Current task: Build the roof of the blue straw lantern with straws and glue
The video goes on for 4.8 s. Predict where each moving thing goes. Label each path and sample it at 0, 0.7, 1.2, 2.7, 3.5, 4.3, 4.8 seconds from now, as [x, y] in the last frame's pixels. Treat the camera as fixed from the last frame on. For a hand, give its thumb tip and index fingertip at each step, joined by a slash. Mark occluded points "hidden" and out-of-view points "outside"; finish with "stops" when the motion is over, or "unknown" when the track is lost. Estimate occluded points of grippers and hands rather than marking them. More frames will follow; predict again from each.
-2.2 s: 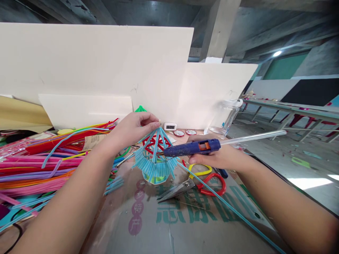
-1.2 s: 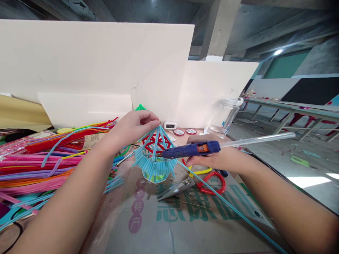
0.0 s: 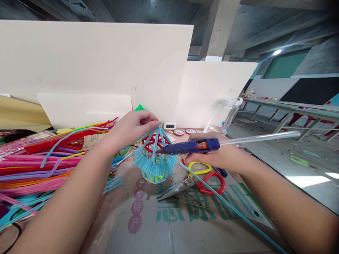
blue hot glue gun: [191, 147] [196, 141] [197, 139] [200, 135] [198, 137] [197, 138] [196, 140]
right hand: [184, 161]/[182, 149] [187, 155]/[184, 143] [189, 153]/[186, 143] [189, 146]/[193, 143] [189, 150]/[187, 142] [187, 150]/[184, 141] [186, 152]/[184, 142]

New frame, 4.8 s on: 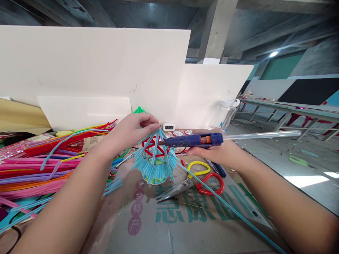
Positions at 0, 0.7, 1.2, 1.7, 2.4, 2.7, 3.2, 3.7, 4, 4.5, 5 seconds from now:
blue hot glue gun: [194, 141] [192, 147] [192, 149] [191, 151] [189, 152] [189, 151] [191, 145] [193, 139] [195, 143] [192, 148] [190, 149]
right hand: [184, 153]/[182, 143] [184, 161]/[185, 151] [186, 165]/[187, 157] [186, 165]/[190, 159] [183, 166]/[190, 160] [183, 164]/[188, 159] [183, 158]/[186, 149] [185, 150]/[187, 144] [188, 157]/[188, 149] [186, 164]/[183, 152] [184, 163]/[182, 153]

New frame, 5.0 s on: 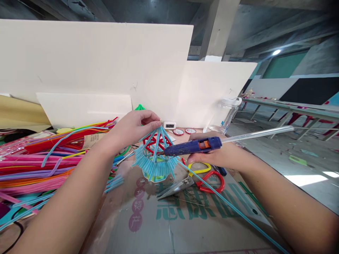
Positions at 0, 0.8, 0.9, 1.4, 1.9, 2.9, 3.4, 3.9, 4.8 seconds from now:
blue hot glue gun: [193, 147] [193, 146] [193, 146] [194, 145] [194, 146] [178, 124] [178, 132] stops
long blue straw: [222, 198] [222, 197] [222, 197] [222, 197] [222, 197] [211, 189] [216, 193] [228, 203] [189, 188]
right hand: [186, 161]/[184, 151] [185, 162]/[184, 152] [184, 160]/[186, 152] [185, 160]/[188, 152] [187, 161]/[181, 147] [178, 129]/[179, 127] [184, 139]/[184, 133] [188, 171]/[189, 170] [169, 153]/[174, 162]

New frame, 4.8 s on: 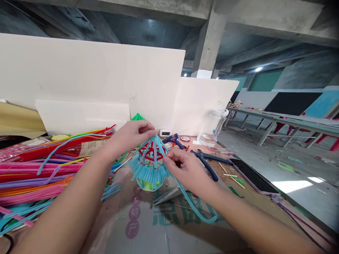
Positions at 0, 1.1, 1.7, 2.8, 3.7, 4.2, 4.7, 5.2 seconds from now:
long blue straw: [183, 190] [176, 198] [170, 199] [157, 198] [156, 199] [158, 199] [154, 198] [159, 197]
right hand: [165, 159]/[169, 167] [162, 158]/[167, 167] [160, 166]/[170, 178] [162, 162]/[166, 171] [167, 159]/[155, 147] [156, 178]/[166, 191] [154, 167]/[148, 179] [154, 167]/[153, 180]

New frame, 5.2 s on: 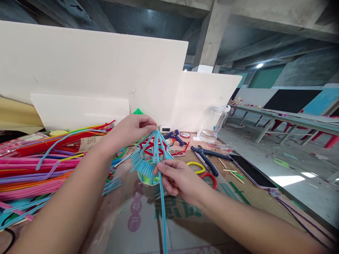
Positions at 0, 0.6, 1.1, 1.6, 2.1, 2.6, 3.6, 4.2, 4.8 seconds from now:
long blue straw: [162, 192] [156, 192] [157, 193] [157, 208] [157, 204] [161, 208] [155, 201] [162, 197] [160, 198]
left hand: [157, 127]/[155, 130] [156, 127]/[156, 129] [156, 125]/[156, 128] [158, 125]/[157, 123] [159, 124]/[159, 123] [157, 125]/[156, 127] stops
right hand: [157, 162]/[155, 175] [154, 164]/[147, 173] [171, 160]/[169, 171] [182, 149]/[181, 156] [181, 148]/[181, 153] [188, 144]/[183, 147] [186, 148]/[180, 149] [162, 165]/[164, 164] [167, 161]/[163, 159]

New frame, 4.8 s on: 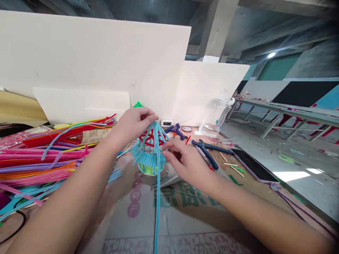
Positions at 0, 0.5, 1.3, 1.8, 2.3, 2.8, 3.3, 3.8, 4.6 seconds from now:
blue straw lantern: [151, 149] [153, 149] [158, 149] [158, 149] [155, 150] [155, 151] [159, 150] [159, 151] [165, 145]
long blue straw: [158, 188] [161, 188] [143, 193] [143, 193] [143, 193] [143, 193] [152, 184] [148, 190] [164, 189]
left hand: [158, 116]/[156, 121] [162, 117]/[160, 122] [158, 116]/[159, 117] [147, 127]/[146, 127] [154, 134]/[152, 137] [127, 127]/[125, 133] [154, 133]/[152, 140] [162, 135]/[159, 145] [160, 147]/[156, 125]
right hand: [165, 153]/[161, 151] [167, 148]/[163, 145] [182, 131]/[179, 131] [178, 141]/[170, 144] [171, 151]/[166, 153] [166, 158]/[163, 160] [171, 156]/[165, 155] [171, 156]/[165, 154] [170, 150]/[169, 150]

